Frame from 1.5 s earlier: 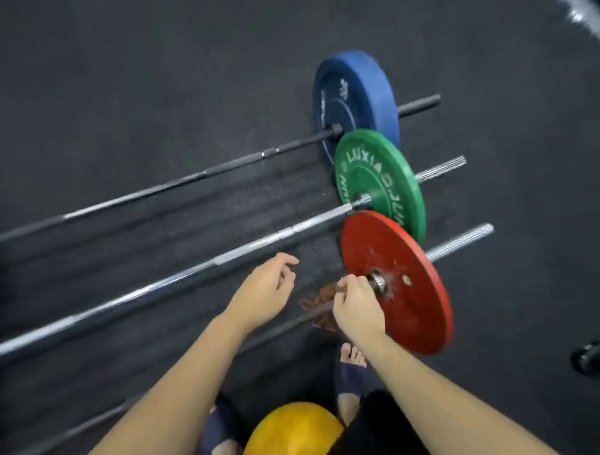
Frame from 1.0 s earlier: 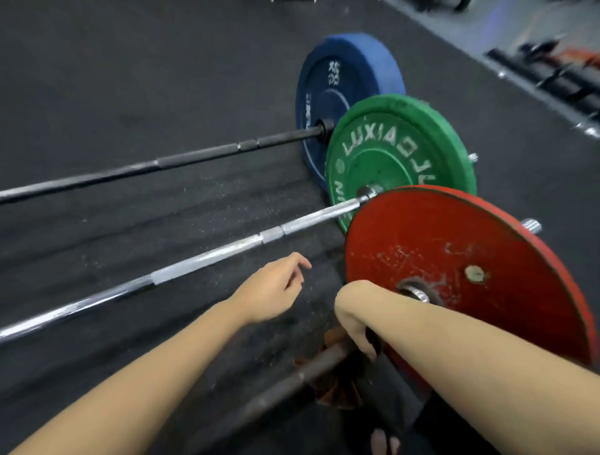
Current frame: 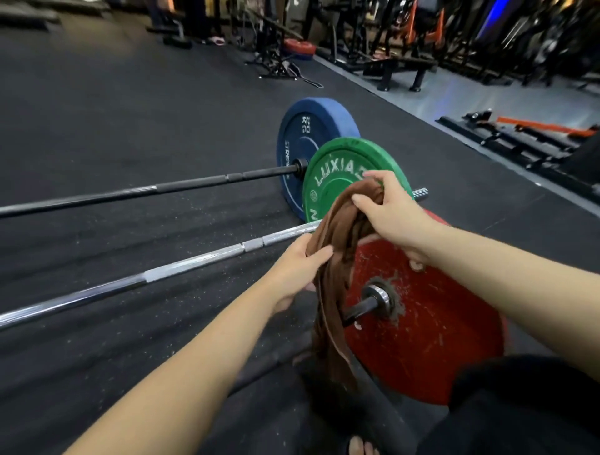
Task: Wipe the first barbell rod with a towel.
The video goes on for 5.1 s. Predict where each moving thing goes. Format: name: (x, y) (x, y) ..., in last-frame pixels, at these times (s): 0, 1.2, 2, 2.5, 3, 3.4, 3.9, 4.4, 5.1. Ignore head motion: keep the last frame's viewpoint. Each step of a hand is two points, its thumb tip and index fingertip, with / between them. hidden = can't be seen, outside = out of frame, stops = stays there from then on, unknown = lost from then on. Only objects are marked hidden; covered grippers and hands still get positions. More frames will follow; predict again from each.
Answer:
brown towel: (336, 263) (317, 236) (367, 276) (356, 301) (355, 308) (354, 307) (336, 308) (330, 306) (342, 295)
left hand: (332, 246)/(333, 241) (312, 207)/(319, 214) (308, 291)/(301, 303) (293, 327)/(293, 344) (288, 337)/(293, 344) (286, 339)/(294, 343) (285, 339)/(289, 357) (284, 328)/(265, 363) (268, 343)/(257, 366)
right hand: (355, 193)/(358, 180) (330, 237)/(309, 220) (361, 285)/(371, 251) (335, 300)/(346, 298) (342, 323)/(339, 308) (339, 316)/(337, 305) (327, 316)/(325, 308) (325, 318)/(325, 308) (335, 300)/(342, 296)

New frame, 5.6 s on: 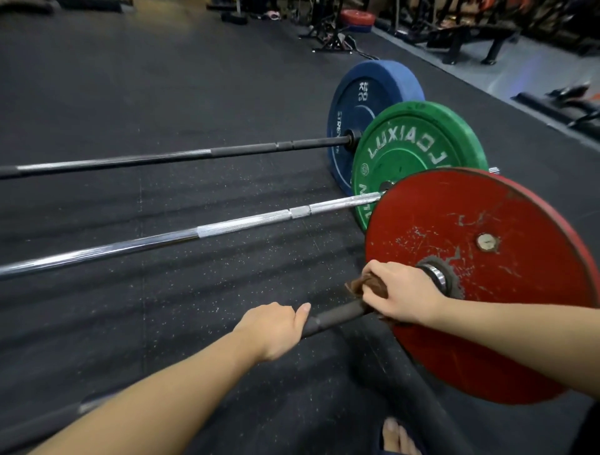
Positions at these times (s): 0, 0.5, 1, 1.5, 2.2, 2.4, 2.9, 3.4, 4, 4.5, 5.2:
brown towel: (372, 286) (343, 295) (360, 290) (383, 288) (376, 292) (345, 303) (368, 294) (356, 301) (316, 314) (312, 313) (320, 313)
left hand: (306, 302)/(288, 332) (305, 304)/(288, 333) (299, 305)/(290, 326) (299, 305)/(290, 324) (299, 303)/(290, 325) (300, 304)/(291, 325) (301, 301)/(288, 328) (291, 307)/(270, 340) (276, 311)/(266, 334) (273, 313)/(263, 334) (281, 309)/(266, 336)
right hand: (364, 289)/(368, 281) (338, 300)/(341, 291) (352, 295)/(355, 289) (375, 294)/(377, 288) (369, 297)/(370, 288) (339, 307)/(344, 300) (361, 300)/(363, 292) (350, 307)/(349, 297) (309, 322)/(314, 310) (305, 318)/(313, 309) (312, 317)/(317, 307)

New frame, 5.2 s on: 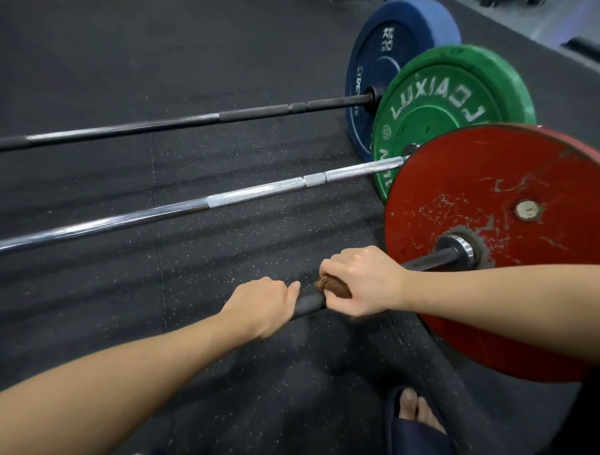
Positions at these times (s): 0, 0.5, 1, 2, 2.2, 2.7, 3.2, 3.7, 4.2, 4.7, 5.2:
brown towel: (336, 286) (346, 284) (305, 298) (310, 297) (279, 309) (274, 301) (291, 306) (256, 321) (263, 319) (291, 311) (239, 327)
left hand: (295, 281)/(280, 308) (274, 289)/(250, 322) (253, 289)/(235, 321) (252, 288)/(232, 319) (252, 289)/(232, 322) (246, 284)/(235, 313) (237, 287)/(216, 322) (206, 300)/(183, 334) (203, 301)/(183, 334) (200, 304)/(182, 334) (198, 304)/(185, 332)
right hand: (327, 290)/(333, 280) (337, 289)/(345, 278) (301, 309)/(304, 292) (303, 305)/(310, 292) (275, 318)/(284, 302) (264, 309)/(276, 295) (283, 325)/(266, 295) (244, 341)/(232, 309) (261, 333)/(261, 311) (290, 321)/(293, 299) (243, 344)/(236, 314)

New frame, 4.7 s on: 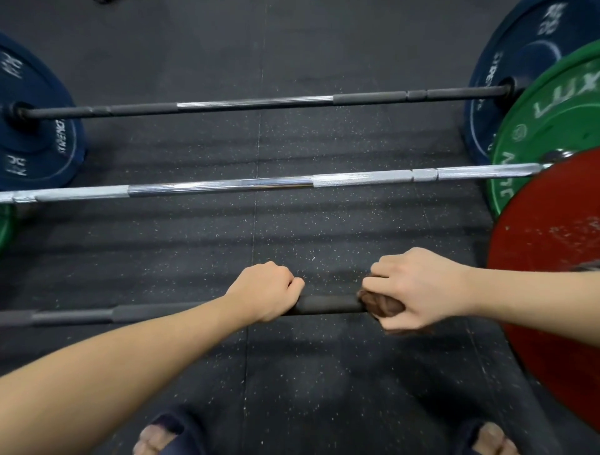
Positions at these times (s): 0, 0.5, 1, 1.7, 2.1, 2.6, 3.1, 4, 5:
brown towel: (382, 304) (330, 305) (313, 307) (313, 309) (309, 303) (241, 310) (277, 309) (265, 306) (227, 307)
left hand: (295, 274)/(276, 296) (292, 274)/(279, 295) (290, 270)/(281, 289) (290, 263)/(267, 296) (237, 266)/(214, 295) (228, 265)/(215, 288) (227, 265)/(212, 293) (163, 272)/(145, 306) (165, 265)/(146, 307)
right hand: (380, 313)/(387, 293) (331, 322)/(329, 292) (314, 322)/(318, 294) (313, 324)/(319, 295) (303, 318)/(306, 289) (237, 326)/(245, 291) (272, 326)/(281, 303) (251, 319)/(264, 292) (216, 326)/(230, 302)

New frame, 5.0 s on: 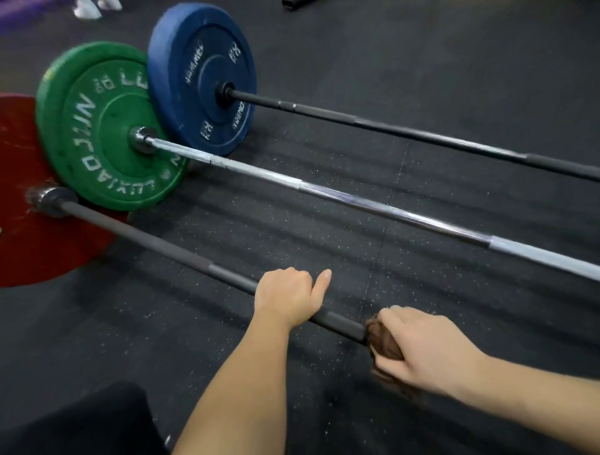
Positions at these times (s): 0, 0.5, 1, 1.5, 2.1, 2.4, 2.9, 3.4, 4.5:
brown towel: (384, 342) (374, 342) (332, 319) (329, 322) (329, 320) (315, 316) (288, 305) (323, 319) (275, 296)
left hand: (325, 271)/(296, 301) (329, 273)/(298, 300) (328, 272)/(298, 297) (323, 265)/(297, 295) (296, 262)/(273, 283) (277, 265)/(256, 275) (269, 266)/(252, 276) stops
right hand: (373, 358)/(384, 337) (362, 350)/(370, 318) (324, 328)/(334, 302) (323, 329)/(329, 301) (315, 328)/(323, 298) (300, 319)/(311, 288) (283, 329)/(301, 304) (307, 312)/(322, 299) (263, 292)/(280, 283)

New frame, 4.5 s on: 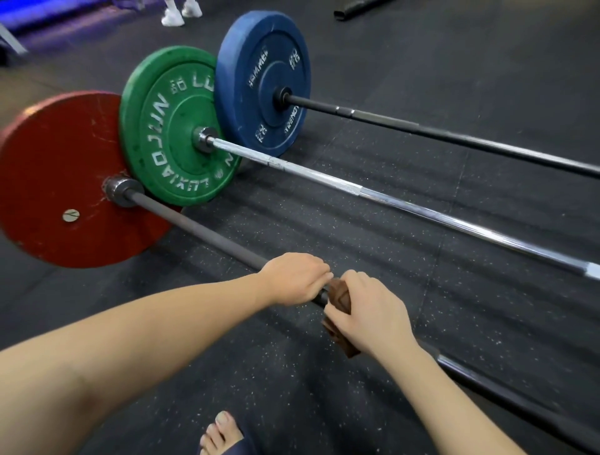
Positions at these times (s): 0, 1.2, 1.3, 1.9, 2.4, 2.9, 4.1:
brown towel: (338, 305) (359, 315) (362, 315) (340, 306) (285, 275) (277, 272) (281, 275)
left hand: (330, 274)/(312, 284) (310, 245)/(292, 257) (293, 241)/(275, 255) (291, 237)/(266, 250) (277, 234)/(254, 255) (252, 225)/(254, 225) (252, 224)/(246, 237)
right hand: (327, 299)/(343, 291) (345, 312)/(362, 307) (348, 310)/(364, 308) (326, 302)/(342, 296) (271, 269)/(291, 265) (265, 262)/(285, 259) (271, 263)/(288, 265)

